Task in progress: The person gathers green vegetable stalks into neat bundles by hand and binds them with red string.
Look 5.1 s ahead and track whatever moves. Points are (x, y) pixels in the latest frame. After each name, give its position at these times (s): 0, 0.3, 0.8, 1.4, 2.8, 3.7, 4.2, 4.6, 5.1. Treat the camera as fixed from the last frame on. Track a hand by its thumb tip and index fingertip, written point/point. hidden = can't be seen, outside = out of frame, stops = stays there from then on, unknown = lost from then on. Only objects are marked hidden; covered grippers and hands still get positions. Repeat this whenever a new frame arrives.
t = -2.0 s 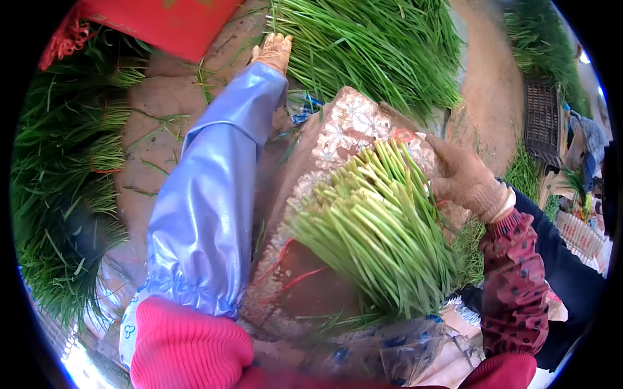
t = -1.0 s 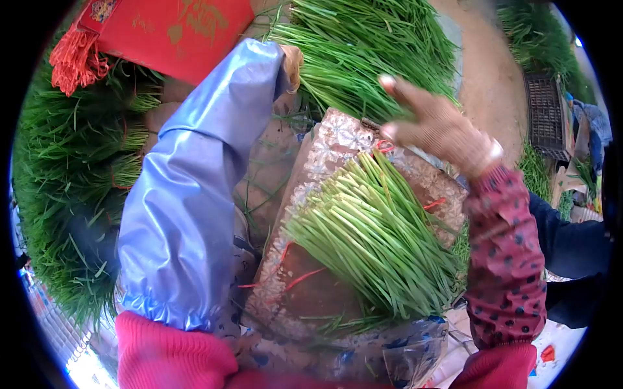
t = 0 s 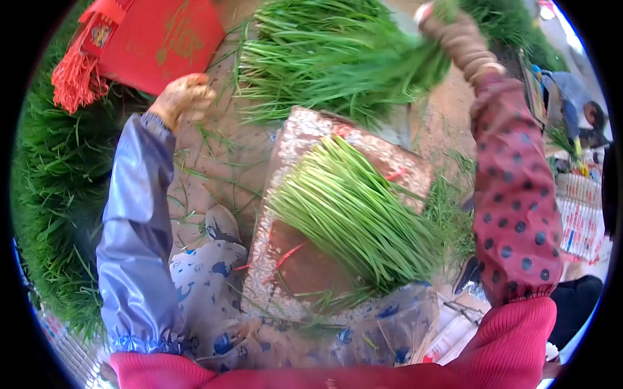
small handful of green chive stalks: (404, 63) (515, 66) outside outside outside (378, 375) outside outside outside
left hand: (209, 88)/(206, 80) (258, 253)/(277, 190) (310, 372)/(364, 338) (380, 373)/(380, 358) outside/(401, 388) (323, 382)/(336, 363) outside outside outside

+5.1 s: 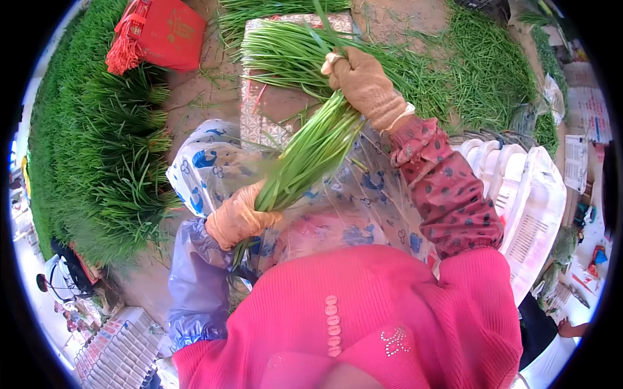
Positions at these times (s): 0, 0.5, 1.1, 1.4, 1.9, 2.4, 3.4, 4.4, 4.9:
small handful of green chive stalks: (307, 156) (315, 169) (308, 182) (310, 176) (306, 180) (304, 176) (270, 153) (231, 148) (273, 154)
left hand: (283, 218)/(295, 188) (282, 237)/(288, 224) (285, 243)/(286, 231) (286, 239)/(288, 228) (284, 237)/(289, 224) (286, 234)/(292, 216) (262, 225)/(275, 190) (235, 222)/(256, 180) (283, 226)/(294, 193)
right hand: (329, 59)/(327, 71) (422, 68)/(428, 48) (430, 51)/(431, 51) (380, 102)/(372, 87) (348, 135)/(327, 121) (467, 68)/(435, 53) (447, 60)/(446, 48) (489, 65)/(496, 64) (323, 115)/(270, 70)

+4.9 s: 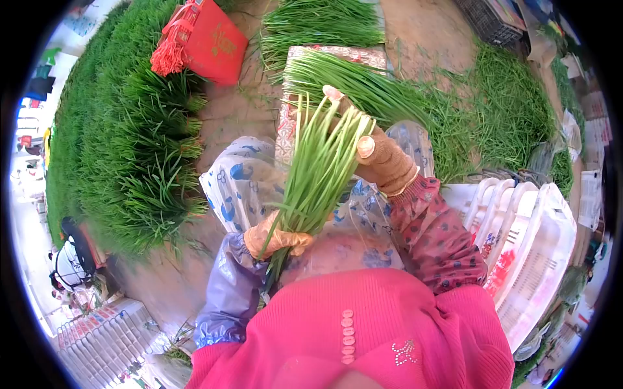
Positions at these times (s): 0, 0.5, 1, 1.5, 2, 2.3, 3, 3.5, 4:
small handful of green chive stalks: (313, 175) (330, 203) (491, 38) (334, 23) (291, 113) (278, 137) (334, 66) (343, 70) hidden
left hand: (312, 241)/(324, 213) (318, 250)/(337, 231) (273, 201)/(272, 161) (391, 78)/outside (285, 94)/(279, 57) (252, 107)/(247, 88) (309, 111)/(298, 93) (325, 85)/(340, 63) (343, 93)/(361, 73)
right hand: (365, 146)/(319, 100) (380, 159)/(331, 117) outside outside (332, 61)/(331, 11) (308, 165)/(301, 124) (354, 79)/(349, 60) (357, 89)/(351, 75) (373, 57)/(368, 50)

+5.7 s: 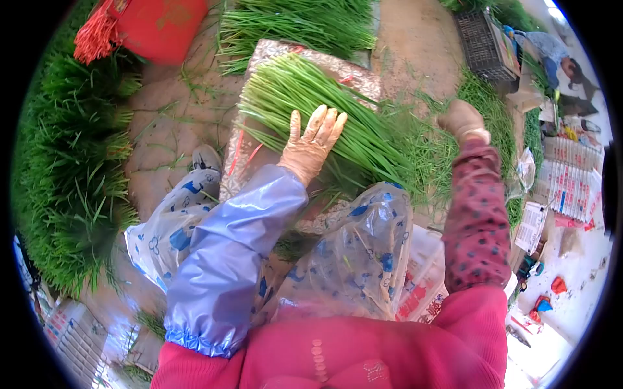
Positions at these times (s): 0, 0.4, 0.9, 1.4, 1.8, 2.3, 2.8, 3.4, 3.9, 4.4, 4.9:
left hand: (316, 144)/(343, 118) (313, 147)/(340, 122) (312, 151)/(336, 127) (316, 148)/(338, 124) (341, 135)/(348, 110) (319, 136)/(344, 111) (318, 139)/(341, 116) (307, 129)/(335, 104) (293, 122)/(325, 97) (302, 125)/(324, 99) (312, 127)/(316, 96)
right hand: (438, 94)/(443, 93) (336, 104)/(329, 96) (330, 108)/(321, 94) (324, 98)/(327, 91) (313, 149)/(315, 156) (476, 69)/(476, 69) (325, 81)/(328, 63) (360, 115)/(360, 110) (371, 70)/(370, 67) (331, 70)/(343, 68) (320, 73)/(326, 71)

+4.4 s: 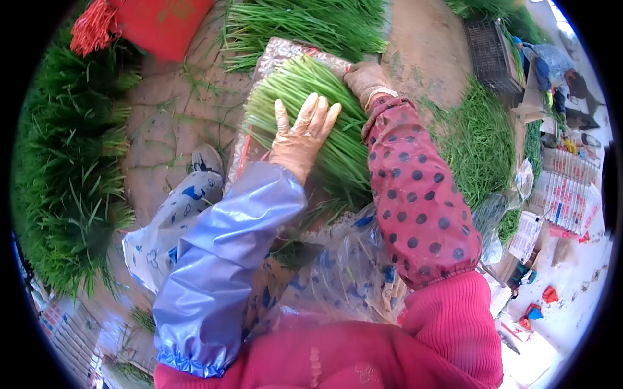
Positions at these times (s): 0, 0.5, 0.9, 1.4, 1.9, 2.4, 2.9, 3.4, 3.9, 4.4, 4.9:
red tying string: (258, 163) (257, 164) (339, 76) (334, 75) (282, 140) (281, 131) (318, 87) (317, 89) (328, 90) (301, 110) (312, 98)
left hand: (311, 133)/(337, 107) (322, 135)/(329, 104) (258, 163)/(259, 148) (265, 164)/(267, 160) (290, 147)/(296, 138) (299, 146)/(304, 133) (320, 101)/(318, 102) (316, 105)/(315, 108) (321, 101)/(318, 93) (266, 75)/(260, 75) (323, 109)/(336, 62)
right hand: (344, 76)/(355, 73) (334, 79)/(339, 77) (336, 77)/(342, 75) (336, 80)/(341, 76) (335, 81)/(340, 80) (333, 82)/(339, 81) (331, 87)/(332, 81) (326, 93)/(324, 87) (326, 92)/(324, 84) (326, 93)/(322, 88) (331, 87)/(329, 81)

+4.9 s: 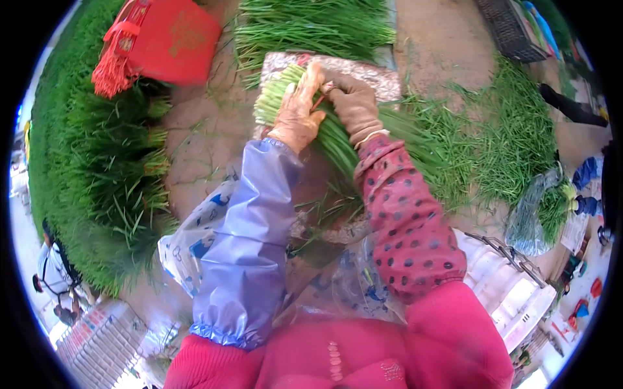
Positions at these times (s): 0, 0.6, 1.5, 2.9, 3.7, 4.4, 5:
large bundle of trimmed green chives: (333, 126) (361, 134) (359, 90) (371, 114) (367, 114) (398, 125) outside
red tying string: (318, 101) (320, 95) (281, 123) (343, 114) (338, 139) (332, 170) hidden
left hand: (320, 110)/(317, 63) (317, 107)/(317, 104) (271, 102)/(280, 90) (343, 134)/(327, 103) (351, 121)/(343, 82) (339, 192)/(337, 145) (205, 293)/(59, 113)
right hand: (325, 88)/(324, 82) (331, 76)/(336, 76) (494, 74)/(458, 12) (350, 111)/(344, 110) (340, 142)/(331, 146) (370, 196)/(354, 162) (249, 127)/(240, 95)

